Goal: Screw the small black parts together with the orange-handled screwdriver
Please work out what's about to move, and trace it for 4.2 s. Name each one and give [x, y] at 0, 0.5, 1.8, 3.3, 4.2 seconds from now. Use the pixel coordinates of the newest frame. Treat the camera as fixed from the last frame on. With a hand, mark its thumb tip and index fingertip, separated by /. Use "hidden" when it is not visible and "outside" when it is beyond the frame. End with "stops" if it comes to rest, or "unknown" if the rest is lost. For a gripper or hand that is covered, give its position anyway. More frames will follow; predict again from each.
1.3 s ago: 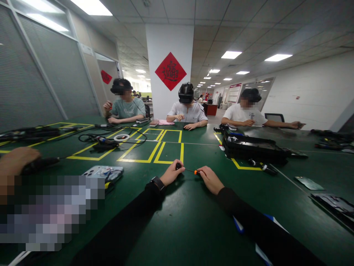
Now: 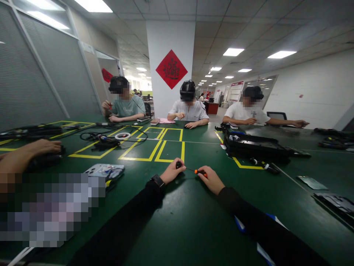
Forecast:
orange-handled screwdriver: [196, 171] [199, 172] [201, 174] [203, 175] [203, 175]
small black plastic part: [179, 165] [180, 165] [187, 173] [221, 157] hidden
left hand: [186, 168]/[184, 165] [186, 169]/[184, 165] [192, 179]/[193, 171] [188, 178]/[185, 176] [196, 170]/[195, 166]
right hand: [200, 174]/[198, 172] [202, 175]/[201, 172] [201, 178]/[201, 173] [222, 162]/[225, 156] [236, 181]/[232, 177]

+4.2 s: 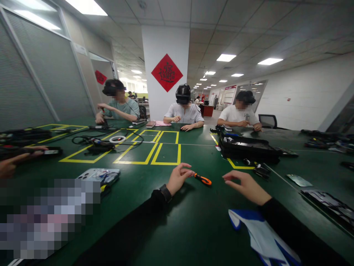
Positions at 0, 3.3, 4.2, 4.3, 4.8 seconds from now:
small black plastic part: hidden [249, 172] [167, 164] [163, 163] [166, 166]
small black plastic part: [262, 171] [262, 171] [257, 165] [258, 167] [261, 169]
left hand: [192, 172]/[191, 168] [257, 235]/[257, 213] [164, 158]/[165, 163] [163, 158]/[164, 163] [166, 159]/[166, 160]
right hand: [229, 181]/[226, 177] [247, 175]/[245, 168] [250, 169]/[252, 163] [256, 169]/[258, 163] [258, 169]/[261, 165]

